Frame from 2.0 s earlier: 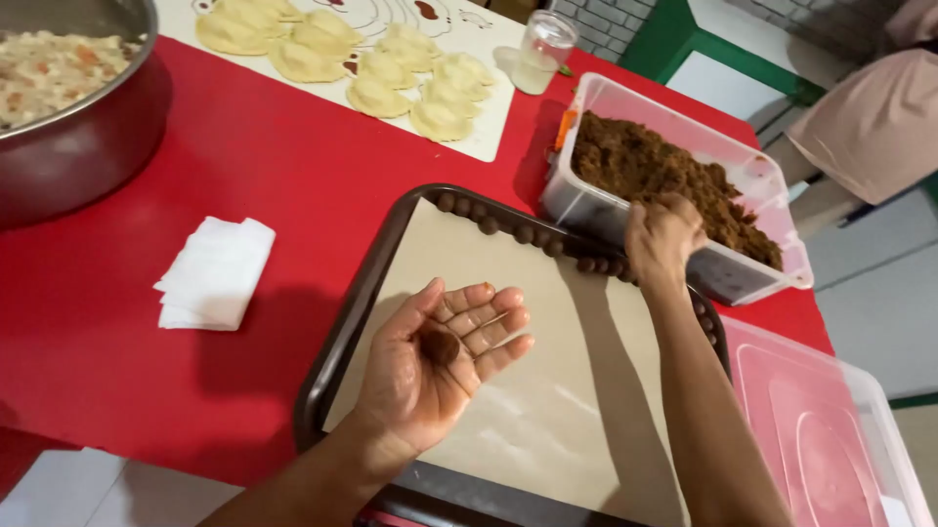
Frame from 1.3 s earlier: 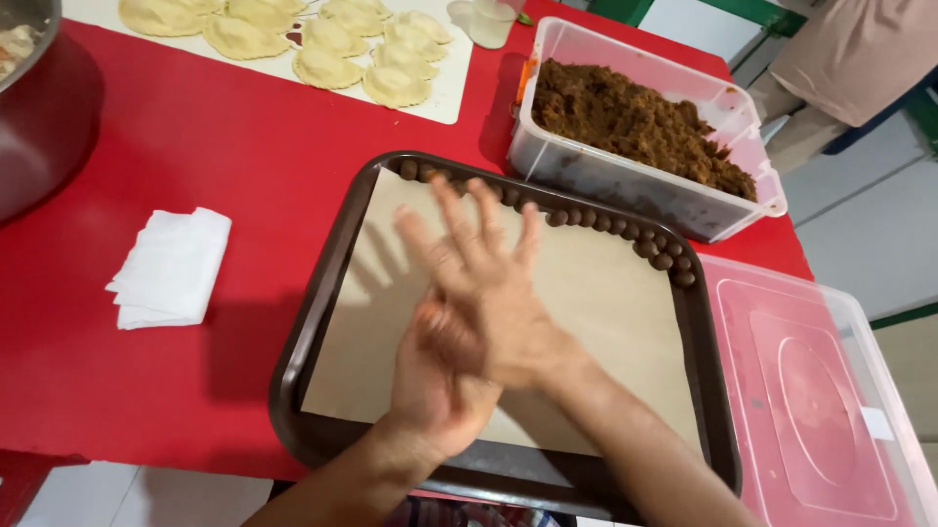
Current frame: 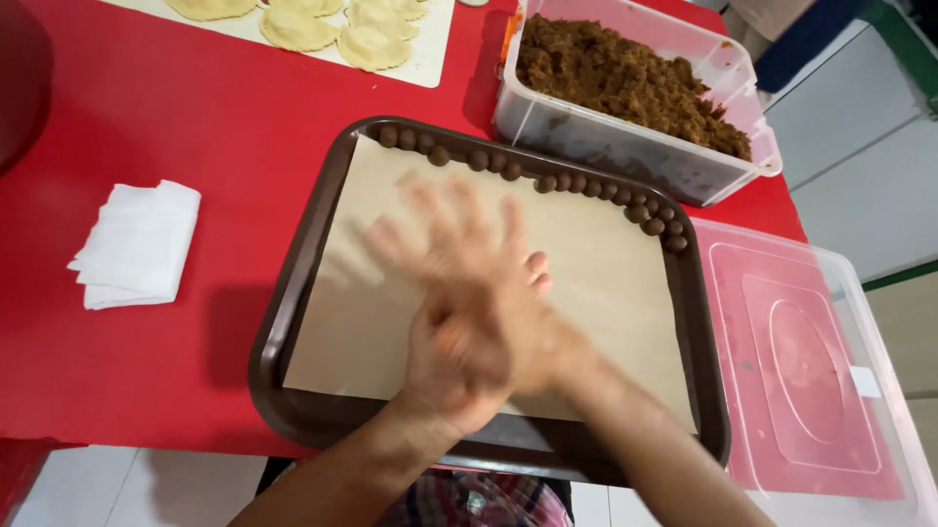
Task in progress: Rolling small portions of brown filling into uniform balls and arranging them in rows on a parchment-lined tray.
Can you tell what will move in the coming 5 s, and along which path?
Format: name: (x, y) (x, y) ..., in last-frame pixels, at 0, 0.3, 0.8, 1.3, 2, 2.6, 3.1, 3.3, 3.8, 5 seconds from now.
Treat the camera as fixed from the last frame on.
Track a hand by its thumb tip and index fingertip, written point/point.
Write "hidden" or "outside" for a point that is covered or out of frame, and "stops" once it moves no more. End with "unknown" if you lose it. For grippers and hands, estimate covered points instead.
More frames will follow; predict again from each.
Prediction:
brown filling ball: hidden hidden hidden (478, 340) (481, 339) (483, 339) (575, 317) (671, 257) (681, 264) (665, 242)
left hand: (458, 281)/(523, 254) (448, 264)/(497, 224) (438, 254)/(487, 245) (442, 257)/(517, 252) (435, 377)/(414, 276) (454, 269)/(532, 261) (455, 292)/(512, 279) (415, 289)/(476, 296) (371, 293)/(426, 301) (387, 305)/(433, 313)
right hand: (467, 290)/(367, 229) (439, 330)/(410, 214) (386, 448)/(333, 292) (557, 271)/(491, 164) (464, 315)/(436, 215) (577, 317)/(565, 280) (561, 330)/(553, 317) (676, 273)/(664, 243) (675, 304)/(668, 292) (514, 192)/(517, 177)

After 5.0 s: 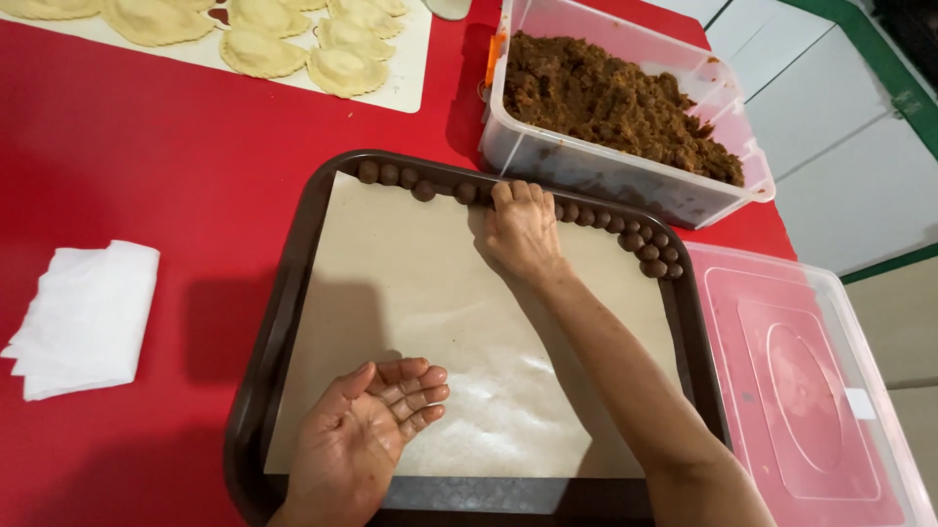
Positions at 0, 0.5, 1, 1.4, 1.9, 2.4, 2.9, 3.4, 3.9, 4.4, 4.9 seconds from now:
brown filling ball: hidden (473, 355) (544, 399) (568, 417) (575, 440) (566, 429) (565, 438) (563, 440) (558, 444) (546, 433) (518, 418)
left hand: (368, 365)/(419, 368) (453, 360)/(471, 346) (539, 413)/(538, 375) (570, 442)/(570, 397) (565, 439)/(576, 424) (554, 423)/(566, 401) (568, 445)/(577, 432) (555, 429)/(566, 440) (550, 422)/(562, 451) (534, 421)/(548, 460) (517, 406)/(538, 413)
right hand: (497, 215)/(499, 199) (472, 375)/(469, 346) (567, 418)/(557, 389) (589, 429)/(582, 415) (588, 456)/(582, 429) (591, 454)/(582, 415) (588, 451)/(584, 431) (587, 458)/(583, 428) (593, 456)/(583, 432) (580, 438)/(572, 412) (542, 424)/(533, 411)

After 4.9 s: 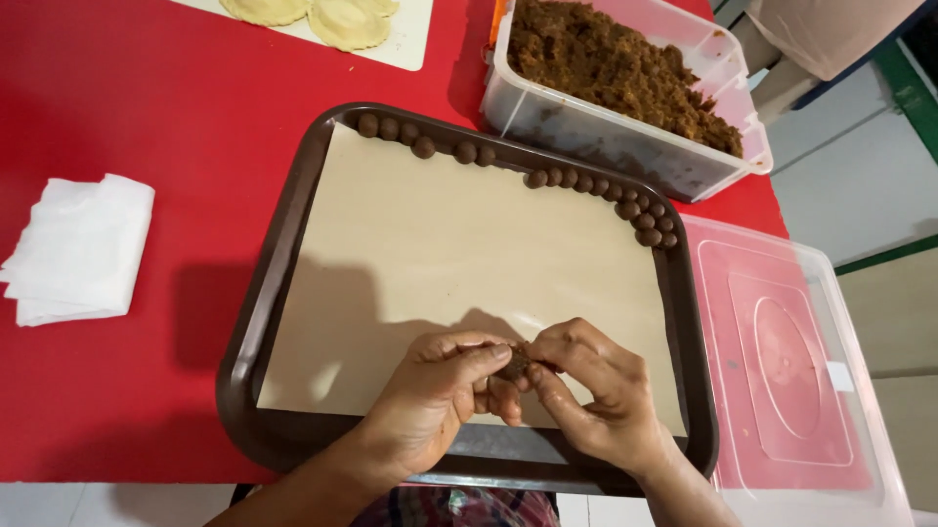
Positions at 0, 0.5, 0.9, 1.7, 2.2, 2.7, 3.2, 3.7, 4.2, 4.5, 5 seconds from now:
brown filling ball: (511, 363) (428, 334) (389, 312) hidden hidden hidden hidden hidden hidden hidden hidden
left hand: (510, 352)/(531, 360) (425, 306)/(463, 313) (374, 269)/(432, 251) (385, 390)/(407, 316) (420, 334)/(436, 290) (413, 297)/(477, 263) (423, 356)/(450, 286) (454, 294)/(506, 271) (442, 300)/(508, 265) (445, 301)/(508, 273) (454, 300)/(497, 289)
right hand: (534, 366)/(526, 354) (609, 113)/(600, 137) (577, 131)/(595, 114) (405, 348)/(384, 240) (440, 326)/(399, 212) (402, 505)/(335, 369) (434, 376)/(420, 274) (460, 353)/(424, 239) (452, 393)/(401, 278) (455, 505)/(385, 354) (484, 451)/(416, 304)

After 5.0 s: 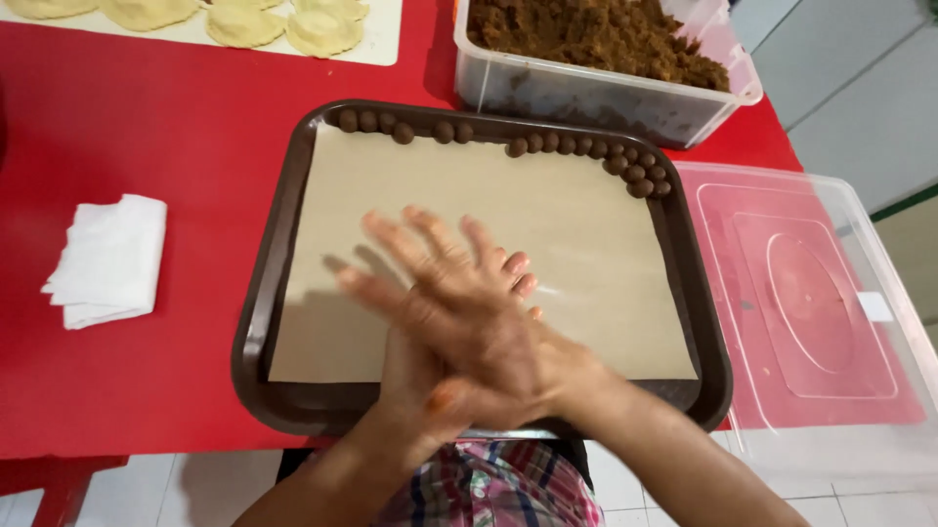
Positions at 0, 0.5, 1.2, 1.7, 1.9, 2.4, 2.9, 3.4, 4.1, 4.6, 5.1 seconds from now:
brown filling ball: hidden hidden hidden hidden (511, 279) (588, 151) (597, 159) stops
brown filling ball: (463, 132) (463, 132) (463, 132) (463, 132) (463, 132) (463, 132) (463, 132) (463, 132) (463, 132) (463, 132) (468, 156)
left hand: (430, 269)/(471, 253) (416, 292)/(424, 237) (451, 246)/(511, 237) (464, 265)/(509, 291) (489, 218)/(523, 253) (568, 120)/(577, 140) (581, 140)/(580, 160) (599, 144)/(604, 165) (433, 140)/(441, 113) (438, 162)/(451, 136) (464, 168)/(464, 150)
right hand: (440, 388)/(365, 261) (405, 332)/(378, 223) (445, 310)/(400, 199) (475, 359)/(439, 242) (592, 301)/(608, 236) (626, 305)/(645, 256) (624, 309)/(637, 265) (625, 312)/(635, 270) stops

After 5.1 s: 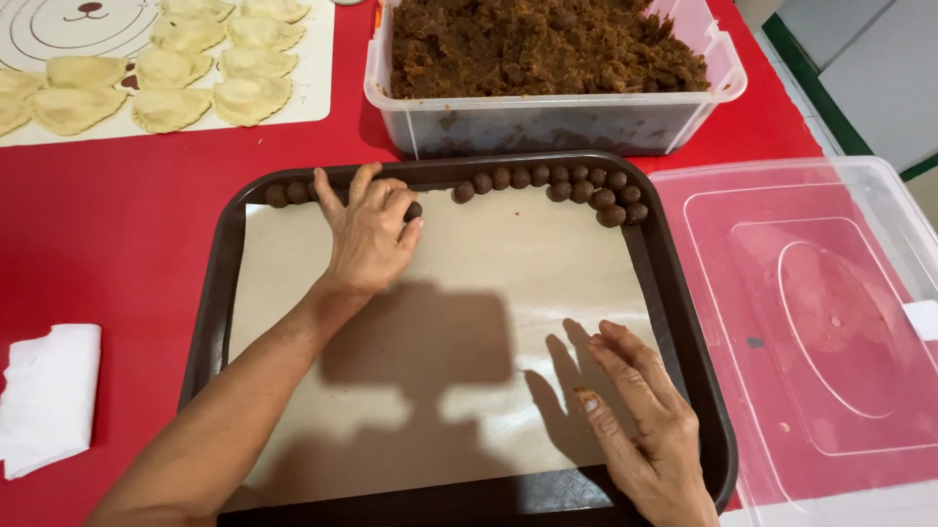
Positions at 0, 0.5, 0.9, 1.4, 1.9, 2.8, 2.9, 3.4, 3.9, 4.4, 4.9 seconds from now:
brown filling ball: (412, 211) (480, 232) (541, 265) (542, 384) (482, 406) (479, 439) (480, 447) (476, 454) (463, 468) (461, 477) (456, 477)
left hand: (414, 221)/(411, 201) (484, 243)/(485, 221) (527, 271)/(545, 245) (546, 391)/(570, 364) (479, 415)/(482, 369) (485, 442)/(494, 396) (486, 449)/(496, 405) (467, 443)/(490, 410) (458, 469)/(492, 460) (461, 457)/(495, 462) (446, 456)/(480, 447)
right hand: (588, 397)/(588, 345) (586, 393)/(587, 343) (597, 382)/(594, 340) (600, 379)/(596, 344) (518, 431)/(518, 391) (499, 445)/(493, 426) (508, 443)/(498, 415) (495, 467)/(494, 434) (494, 469)/(492, 449) (492, 471)/(489, 466) (501, 470)/(492, 449)

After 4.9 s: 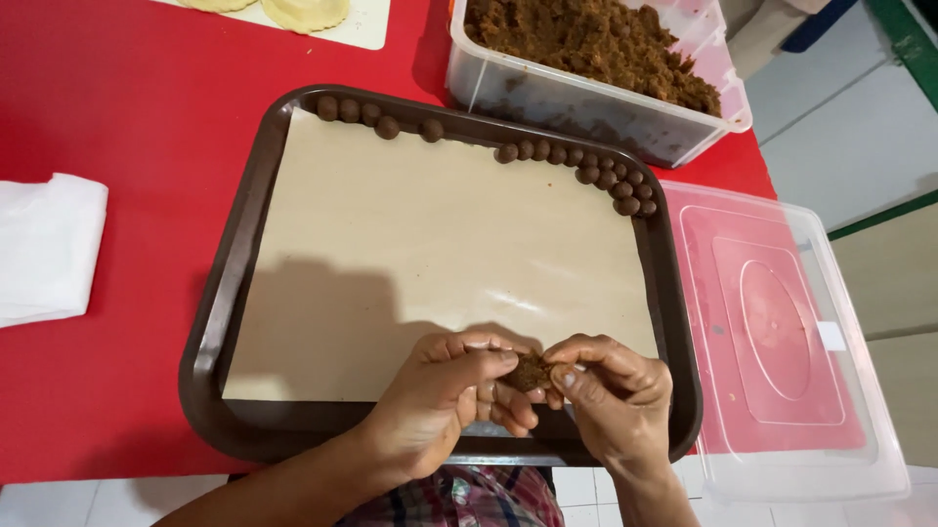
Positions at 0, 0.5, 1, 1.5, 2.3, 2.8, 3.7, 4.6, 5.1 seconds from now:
brown filling ball: (528, 372) (409, 347) (418, 320) hidden hidden hidden hidden hidden (439, 395)
left hand: (515, 357)/(541, 355) (408, 309)/(454, 309) (384, 264)/(443, 258) (389, 301)/(421, 257) (304, 315)/(396, 277) (350, 347)/(431, 290) (387, 324)/(482, 306) (401, 332)/(494, 301) (398, 310)/(492, 295)
right hand: (559, 375)/(553, 357) (611, 94)/(603, 73) (476, 164)/(470, 115) (359, 361)/(330, 242) outside/(228, 408) (354, 423)/(328, 309) (397, 457)/(373, 339) outside/(330, 421) (562, 332)/(544, 284)

